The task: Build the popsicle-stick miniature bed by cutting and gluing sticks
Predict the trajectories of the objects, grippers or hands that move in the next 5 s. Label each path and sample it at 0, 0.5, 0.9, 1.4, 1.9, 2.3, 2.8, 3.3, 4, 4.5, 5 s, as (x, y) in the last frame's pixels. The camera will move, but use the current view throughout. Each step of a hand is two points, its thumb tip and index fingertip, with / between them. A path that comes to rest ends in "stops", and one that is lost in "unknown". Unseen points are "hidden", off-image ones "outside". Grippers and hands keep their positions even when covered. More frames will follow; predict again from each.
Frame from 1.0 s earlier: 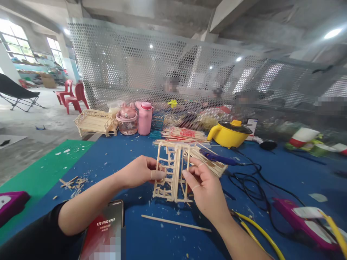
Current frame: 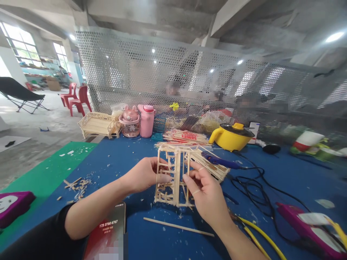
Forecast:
left hand: (174, 180)/(170, 170) (170, 157)/(171, 164) (173, 168)/(166, 171) (176, 165)/(168, 173) (173, 160)/(176, 163) (168, 156)/(175, 159) (168, 155)/(177, 157) (170, 156)/(178, 159) (166, 153)/(175, 156) stops
right hand: (185, 173)/(185, 163) (186, 171)/(186, 162) (185, 173)/(185, 163) (183, 176)/(181, 165) (190, 173)/(193, 160) (172, 169)/(167, 162) (178, 182)/(172, 166) (171, 173)/(164, 169) (227, 186)/(226, 177) (176, 175)/(171, 167) (215, 176)/(223, 167)

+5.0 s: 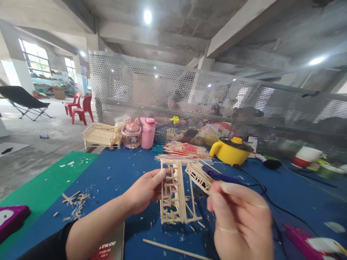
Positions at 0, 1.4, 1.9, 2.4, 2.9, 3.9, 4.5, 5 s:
miniature wooden stick bed: (176, 192) (174, 191) (169, 180) (172, 188) (173, 198) (170, 190) stops
left hand: (168, 168)/(177, 172) (176, 186)/(175, 171) (170, 174)/(170, 164) (175, 183)/(174, 170) (172, 171)/(174, 179) (176, 183)/(176, 186) (174, 188)/(171, 186) (164, 166)/(173, 178)
right hand: (216, 195)/(222, 186) (232, 241)/(223, 223) (212, 250)/(208, 253) (224, 236)/(226, 242) (221, 219)/(218, 205) (184, 186)/(183, 174) (195, 185)/(202, 168) (187, 188)/(189, 204)

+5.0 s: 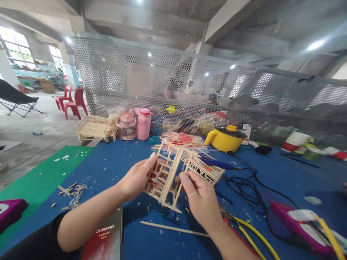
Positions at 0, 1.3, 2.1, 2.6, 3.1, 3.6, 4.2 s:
left hand: (159, 154)/(168, 165) (163, 166)/(167, 164) (170, 165)/(177, 164) (163, 157)/(169, 157) (167, 161)/(172, 159) (170, 163)/(175, 161) (171, 168)/(179, 164)
right hand: (181, 174)/(183, 189) (181, 174)/(183, 187) (174, 179)/(170, 175) (203, 170)/(202, 168) (175, 182)/(171, 174) (172, 185)/(168, 185) (180, 174)/(178, 169)

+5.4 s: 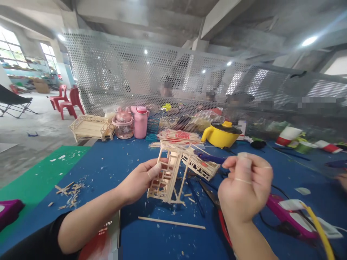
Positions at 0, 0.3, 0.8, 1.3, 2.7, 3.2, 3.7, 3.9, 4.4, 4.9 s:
miniature wooden stick bed: (168, 173) (168, 171) (164, 165) (164, 167) (162, 168) (161, 168) (159, 169) (159, 166) (161, 166) (165, 166)
left hand: (164, 162)/(171, 162) (165, 161)/(171, 167) (172, 168)/(173, 172) (148, 165)/(150, 159) (142, 162)/(142, 162) (144, 165)/(142, 166) (143, 162)/(144, 158) (162, 170)/(162, 165) (165, 171)/(162, 172) (163, 167)/(160, 171)
right hand: (235, 159)/(233, 154) (186, 167)/(188, 150) (181, 177)/(182, 175) (180, 172)/(175, 163) (183, 163)/(181, 156) (175, 169)/(179, 155) (169, 169)/(161, 161) (169, 168)/(163, 155) (172, 170)/(166, 154) (185, 171)/(188, 150)

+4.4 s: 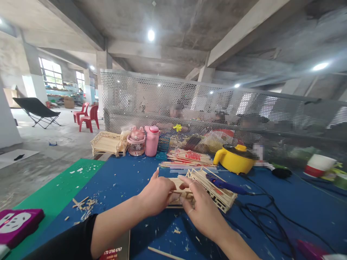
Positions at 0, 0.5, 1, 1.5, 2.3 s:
left hand: (177, 195)/(174, 197) (176, 191)/(172, 195) (183, 203)/(181, 192) (187, 204)/(183, 207) (182, 201)/(179, 205)
right hand: (184, 195)/(178, 177) (198, 198)/(200, 175) (191, 205)/(187, 197) (191, 209)/(190, 197) (196, 200)/(195, 211)

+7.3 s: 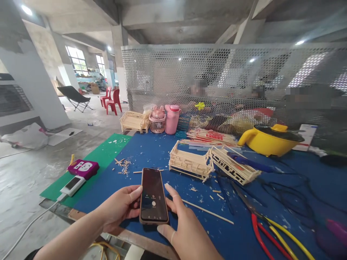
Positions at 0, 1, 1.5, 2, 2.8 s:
smartphone: (153, 195) (188, 205) (198, 206) (202, 180) (189, 119)

